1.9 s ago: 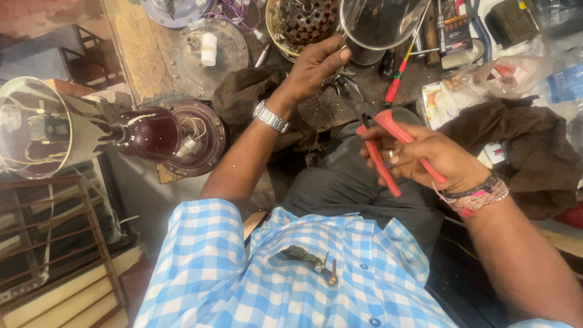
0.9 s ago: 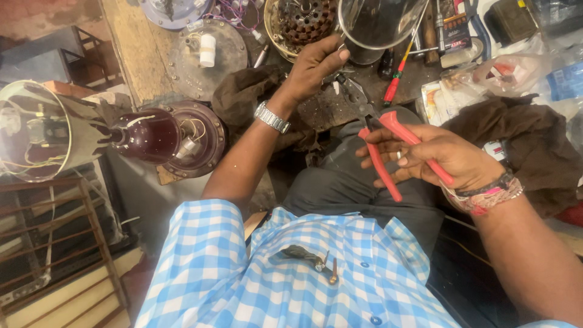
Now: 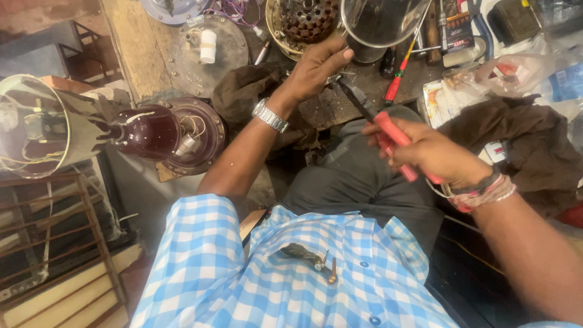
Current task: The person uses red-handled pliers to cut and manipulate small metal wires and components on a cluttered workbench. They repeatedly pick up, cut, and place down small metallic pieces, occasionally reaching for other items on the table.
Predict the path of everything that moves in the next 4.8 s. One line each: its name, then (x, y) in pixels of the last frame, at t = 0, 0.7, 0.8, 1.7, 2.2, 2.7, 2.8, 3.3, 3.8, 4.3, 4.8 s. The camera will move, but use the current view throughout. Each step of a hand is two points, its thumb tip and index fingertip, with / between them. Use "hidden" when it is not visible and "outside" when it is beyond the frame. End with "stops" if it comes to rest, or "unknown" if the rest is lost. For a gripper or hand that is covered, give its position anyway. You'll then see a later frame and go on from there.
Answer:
red-handled pliers: (382, 122) (386, 104) (376, 96) (365, 91) stops
small metal mixer blade assembly: (332, 78) (327, 63) (328, 63) (341, 79) (341, 81) (343, 83) (343, 80) (345, 85) (344, 88) (341, 94) (340, 93)
left hand: (347, 55)/(346, 66) (316, 49)/(325, 55) (317, 53)/(326, 57) (338, 85)/(337, 90) (339, 89)/(336, 93) (339, 88)/(337, 89) (341, 87)/(339, 86) (337, 103)/(331, 69) (341, 100)/(339, 73) (334, 107)/(339, 82) (335, 106)/(339, 80)
right hand: (390, 155)/(368, 129) (396, 125)/(389, 105) (381, 121)/(377, 102) (349, 91)/(352, 88) (348, 95)/(350, 96) (349, 94)/(353, 97) (350, 95)/(353, 97) (360, 97)/(353, 103) (359, 97)/(350, 109) (349, 98)/(351, 87) (349, 97)/(350, 94)

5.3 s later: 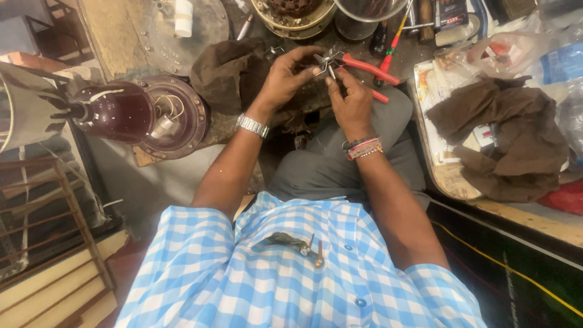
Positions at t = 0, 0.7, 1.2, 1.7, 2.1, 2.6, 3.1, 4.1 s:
red-handled pliers: (353, 69) (353, 69) (353, 69) (353, 69) (346, 68) (355, 77) (359, 104) (342, 117)
small metal mixer blade assembly: (327, 66) (332, 66) (331, 66) (327, 66) (289, 44) (289, 45) (297, 48) (300, 63)
left hand: (317, 71)/(320, 51) (319, 82)/(320, 51) (320, 79)/(321, 48) (319, 64)/(318, 52) (280, 45)/(281, 32) (283, 40)/(288, 36) (298, 29)/(303, 46) (308, 42)/(311, 53)
right hand: (328, 79)/(335, 70) (332, 76)/(335, 73) (331, 76)/(334, 74) (326, 79)/(330, 70) (347, 91)/(351, 68) (359, 101)/(366, 87) (365, 140)/(362, 118) (360, 147)/(337, 132)

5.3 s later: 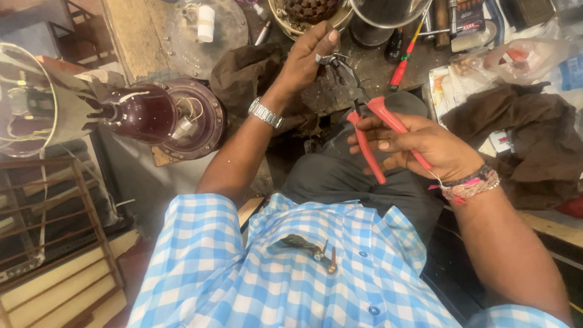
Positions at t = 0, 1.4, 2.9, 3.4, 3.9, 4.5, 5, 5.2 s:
red-handled pliers: (369, 113) (363, 63) (360, 64) (380, 86) (377, 87) (358, 112) (377, 87) (378, 85)
left hand: (334, 35)/(331, 49) (325, 58)/(325, 52) (315, 34)/(322, 44) (324, 37)/(318, 62) (329, 38)/(321, 62) (334, 47)/(327, 67) (331, 26)/(319, 52) (334, 27)/(318, 54)
right hand: (382, 143)/(357, 123) (345, 74)/(351, 55) (357, 87)/(366, 65) (382, 121)/(384, 109) (390, 102)/(389, 87) (363, 140)/(344, 122) (394, 112)/(385, 90) (393, 111)/(386, 86)

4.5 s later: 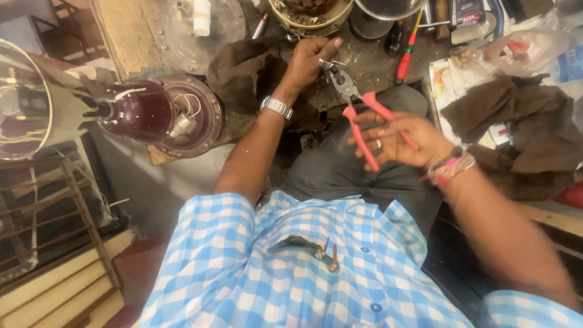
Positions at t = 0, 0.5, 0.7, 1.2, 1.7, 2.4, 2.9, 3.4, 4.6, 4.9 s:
red-handled pliers: (363, 108) (382, 83) (383, 81) (368, 103) (386, 84) (385, 69) (393, 71) stops
small metal mixer blade assembly: (328, 65) (328, 45) (330, 47) (335, 45) (337, 47) (341, 38) (353, 53) (349, 58) (342, 57) (344, 59)
left hand: (338, 41)/(330, 61) (337, 20)/(323, 46) (339, 21)/(322, 47) (349, 21)/(327, 40) (350, 23)/(326, 47) (338, 27)/(339, 34) (349, 53)/(346, 55) (341, 61)/(341, 55) (336, 50)/(329, 55) (338, 48)/(332, 57)
right hand: (367, 135)/(348, 117) (398, 108)/(390, 86) (397, 107)/(391, 82) (375, 137)/(363, 111) (398, 114)/(392, 89) (375, 83)/(384, 65) (361, 54)/(361, 48) (358, 53)/(355, 56) (349, 61)/(354, 57) (350, 58)/(354, 55)

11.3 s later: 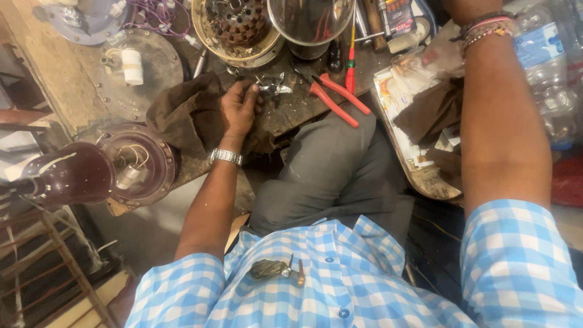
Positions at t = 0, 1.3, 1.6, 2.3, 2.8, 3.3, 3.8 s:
small metal mixer blade assembly: (270, 88) (266, 91) (267, 89) (268, 100) stops

